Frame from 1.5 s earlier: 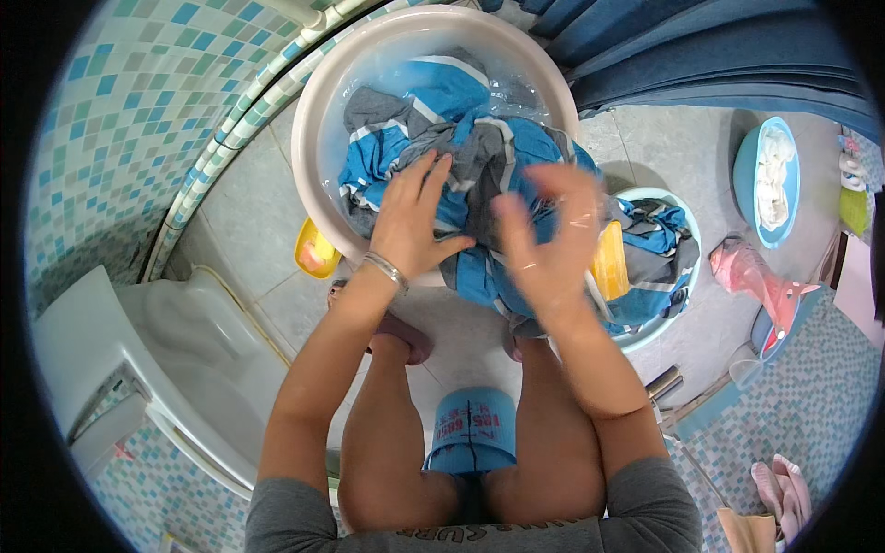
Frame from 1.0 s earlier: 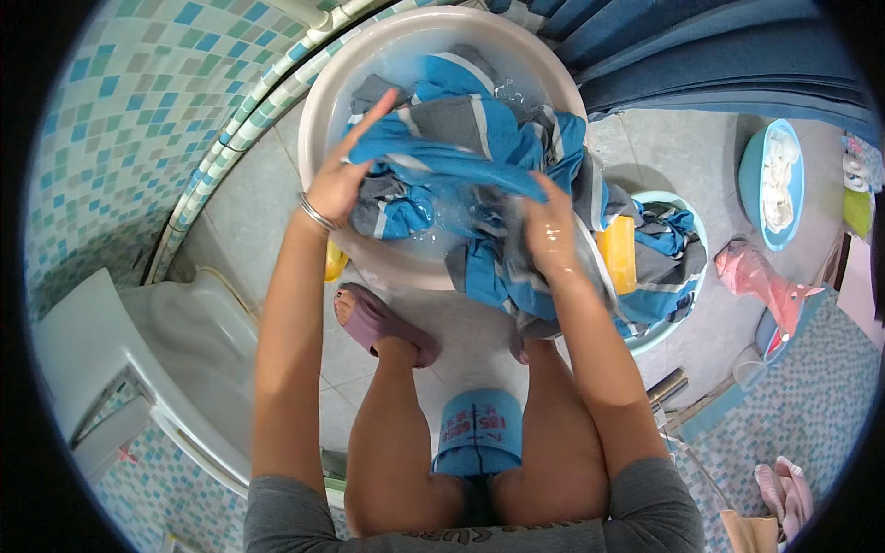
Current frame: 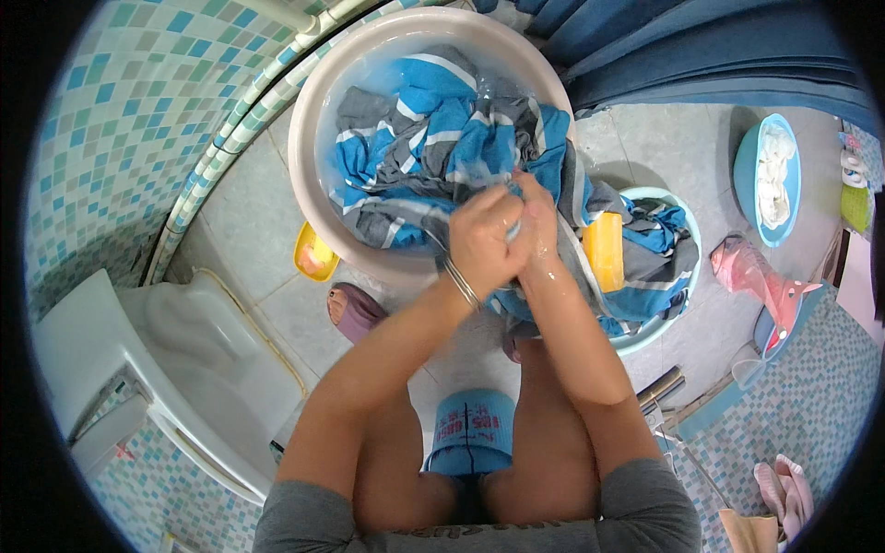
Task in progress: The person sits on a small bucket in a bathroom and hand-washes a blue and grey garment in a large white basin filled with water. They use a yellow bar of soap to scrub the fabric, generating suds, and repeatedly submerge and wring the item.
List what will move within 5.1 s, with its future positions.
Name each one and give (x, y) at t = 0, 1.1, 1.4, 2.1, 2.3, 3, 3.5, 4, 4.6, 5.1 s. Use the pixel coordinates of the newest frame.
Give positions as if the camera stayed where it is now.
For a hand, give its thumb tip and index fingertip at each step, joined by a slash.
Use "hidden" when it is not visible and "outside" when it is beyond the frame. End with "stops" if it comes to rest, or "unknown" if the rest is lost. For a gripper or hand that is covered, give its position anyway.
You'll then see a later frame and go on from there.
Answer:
blue and grey striped garment: (463, 159) (468, 162) (472, 160) (479, 176) (481, 179) (471, 166) (465, 140) (482, 184) (469, 179) (496, 180)
left hand: (533, 210)/(513, 218) (510, 199)/(496, 195) (536, 215)/(517, 186) (417, 130)/(407, 122) (458, 221)/(437, 142) (547, 260)/(524, 221) (504, 159)/(491, 156) (461, 133)/(440, 118) (423, 188)/(425, 130) (482, 131)/(466, 126)
right hand: (519, 176)/(500, 183) (516, 167)/(498, 167) (523, 163)/(505, 168) (565, 160)/(559, 179) (535, 170)/(555, 163) (540, 170)/(516, 148) (520, 179)/(501, 180) (542, 168)/(511, 165) (483, 168)/(497, 141) (528, 180)/(507, 191)

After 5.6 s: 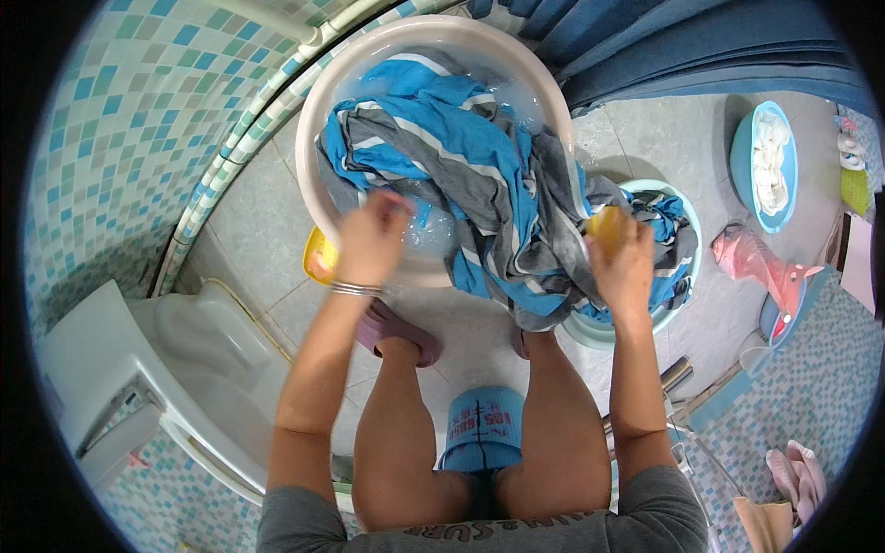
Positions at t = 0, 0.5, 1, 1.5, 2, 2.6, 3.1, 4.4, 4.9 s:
blue and grey striped garment: (487, 187) (479, 187) (460, 187) (474, 186) (532, 224) (578, 325) (517, 267) (549, 299) (453, 181)
yellow bar of soap: (604, 232) (654, 239) (457, 245) (380, 203) (409, 215) (504, 390) (492, 387) (505, 376) (557, 492)
left hand: (408, 211)/(398, 209) (375, 228)/(397, 205) (280, 230)/(301, 186) (355, 198)/(377, 175) (362, 207)/(419, 189) (351, 318)/(421, 282) (379, 213)/(412, 205) (296, 200)/(353, 198) (442, 271)/(408, 212)
right hand: (597, 237)/(625, 209) (638, 246)/(681, 197) (462, 274)/(450, 222) (372, 227)/(373, 179) (390, 203)/(413, 169) (497, 278)/(491, 257) (472, 375)/(473, 336) (493, 344)/(497, 279) (532, 426)/(501, 347)

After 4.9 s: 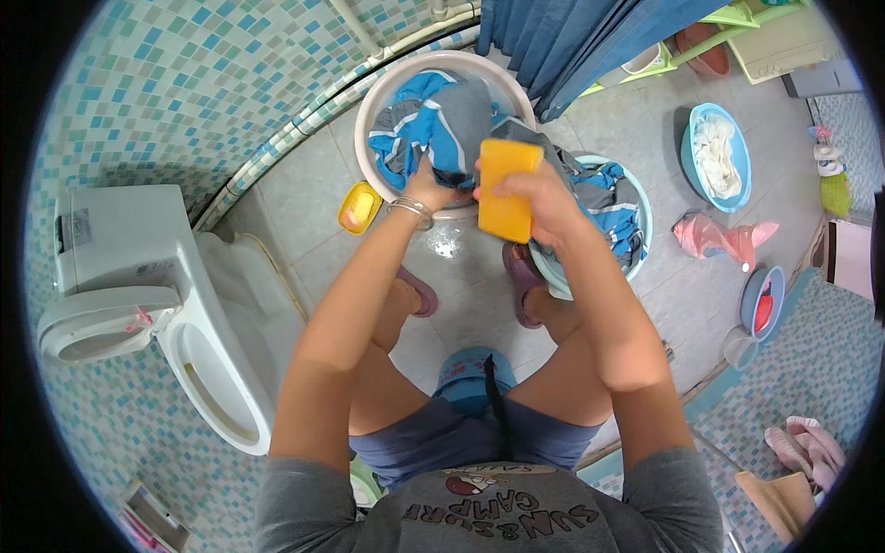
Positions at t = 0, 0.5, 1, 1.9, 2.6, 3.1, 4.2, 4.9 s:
blue and grey striped garment: (463, 138) (487, 168) (503, 170) (474, 162) (515, 163) (531, 182) (527, 182) (490, 161)
yellow bar of soap: (507, 189) (513, 146) (430, 174) (518, 133) (477, 146) (453, 146) (426, 155) (456, 147)
left hand: (451, 194)/(434, 158) (438, 166)/(465, 167) (424, 175)/(448, 163) (415, 183)/(429, 192) (442, 162)/(456, 153) (437, 163)/(472, 141) (407, 166)/(437, 143) (491, 173)/(488, 178)
right hand: (497, 194)/(481, 160) (498, 143)/(514, 140) (416, 179)/(443, 154) (491, 154)/(477, 147) (449, 163)/(478, 127) (454, 157)/(474, 123) (444, 191)/(440, 146) (501, 142)/(492, 151)

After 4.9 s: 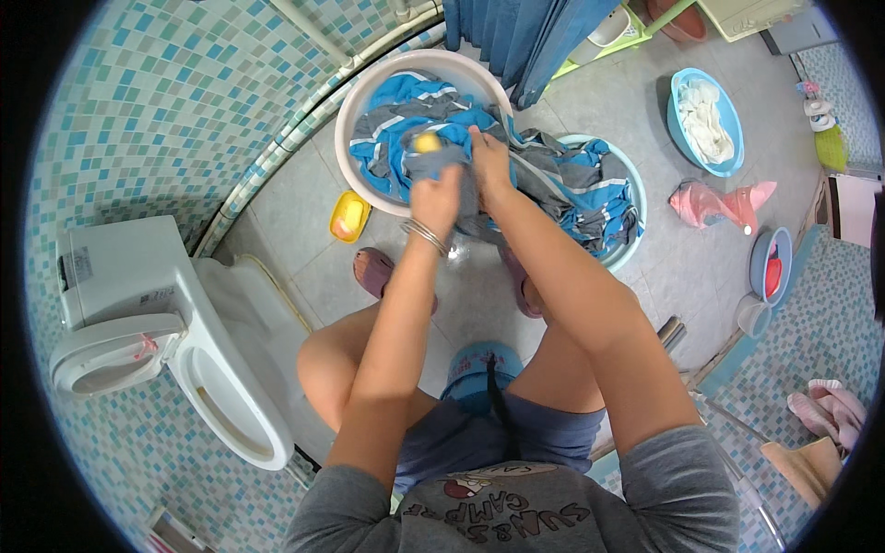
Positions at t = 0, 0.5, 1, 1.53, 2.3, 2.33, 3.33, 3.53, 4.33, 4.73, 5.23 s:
blue and grey striped garment: (463, 152) (451, 154) (487, 169) (455, 161) (495, 170) (493, 169) (500, 167) (504, 167) (515, 163) (507, 171) (514, 171)
yellow bar of soap: (429, 144) (476, 153) (405, 141) (452, 150) (436, 152) (429, 153) (426, 150) (426, 150) (456, 168) (536, 169) (508, 221)
left hand: (461, 163)/(462, 169) (479, 166)/(472, 164) (423, 148)/(441, 158) (450, 163)/(456, 157) (428, 162)/(439, 159) (431, 164)/(438, 161) (402, 157)/(432, 143) (415, 165)/(434, 153) (424, 171)/(461, 159) (432, 167)/(473, 149) (423, 173)/(475, 163)
right hand: (473, 132)/(466, 143) (465, 126)/(463, 142) (437, 153)/(440, 163) (461, 121)/(458, 140) (410, 155)/(435, 141) (409, 154)/(434, 142) (400, 159)/(424, 137) (404, 170)/(430, 136) (453, 191)/(436, 160) (512, 134)/(515, 147) (435, 194)/(462, 182)

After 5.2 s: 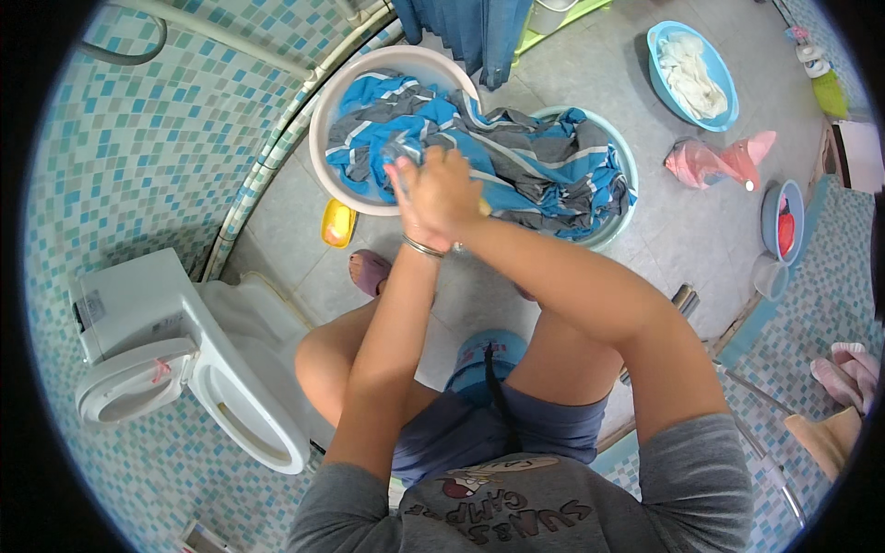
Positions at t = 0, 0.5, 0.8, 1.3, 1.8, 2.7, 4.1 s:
blue and grey striped garment: (484, 152) (503, 154) (483, 159) (495, 138) (492, 152) (484, 142) (501, 152)
yellow bar of soap: (481, 205) (433, 177) (532, 172) (491, 165) (533, 143) (483, 166) (431, 130)
left hand: (391, 168)/(442, 150) (403, 167)/(439, 147) (403, 167)/(438, 148) (457, 155)/(486, 155) (458, 154)/(479, 148) (459, 159)/(492, 163) (398, 149)/(428, 134)
right hand: (402, 187)/(432, 171) (407, 172)/(427, 140) (514, 112)/(515, 136) (476, 191)/(470, 160) (512, 157)/(509, 120) (457, 163)/(468, 148) (407, 162)/(425, 127)

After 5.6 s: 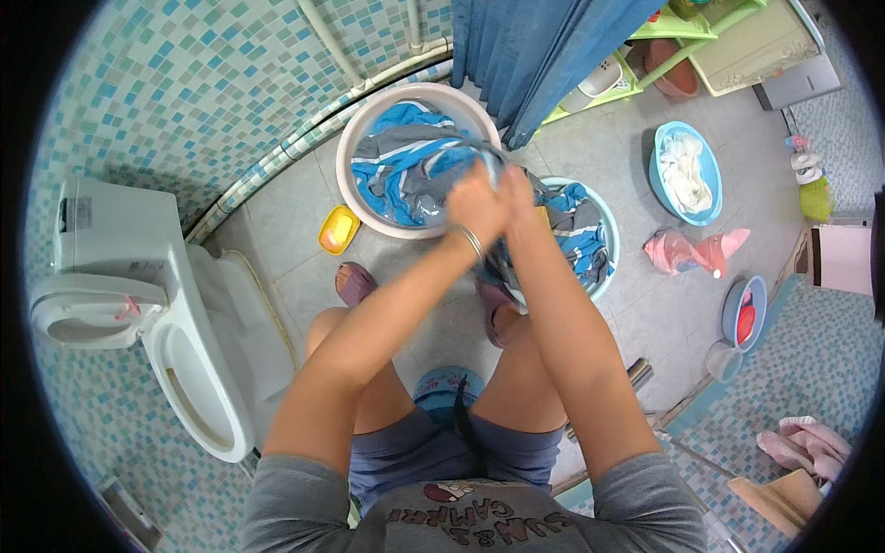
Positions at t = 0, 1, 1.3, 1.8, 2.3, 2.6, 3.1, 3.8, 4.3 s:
blue and grey striped garment: (449, 166) (458, 191) (453, 194) (453, 181) (447, 166) (452, 161) (446, 195) (455, 190) (448, 191)
left hand: (510, 174)/(483, 171) (410, 156)/(366, 145) (402, 196)/(390, 166) (453, 158)/(440, 161) (514, 180)/(492, 164) (503, 159)/(486, 141) (426, 148)/(421, 151) (390, 170)/(386, 152) (438, 167)/(446, 152)
right hand: (498, 158)/(480, 164) (478, 202)/(489, 196) (485, 159)/(470, 161) (467, 160)/(445, 166) (489, 150)/(475, 158) (496, 148)/(476, 149) (457, 146)/(446, 148) (508, 143)/(490, 141) (466, 151)/(437, 160)

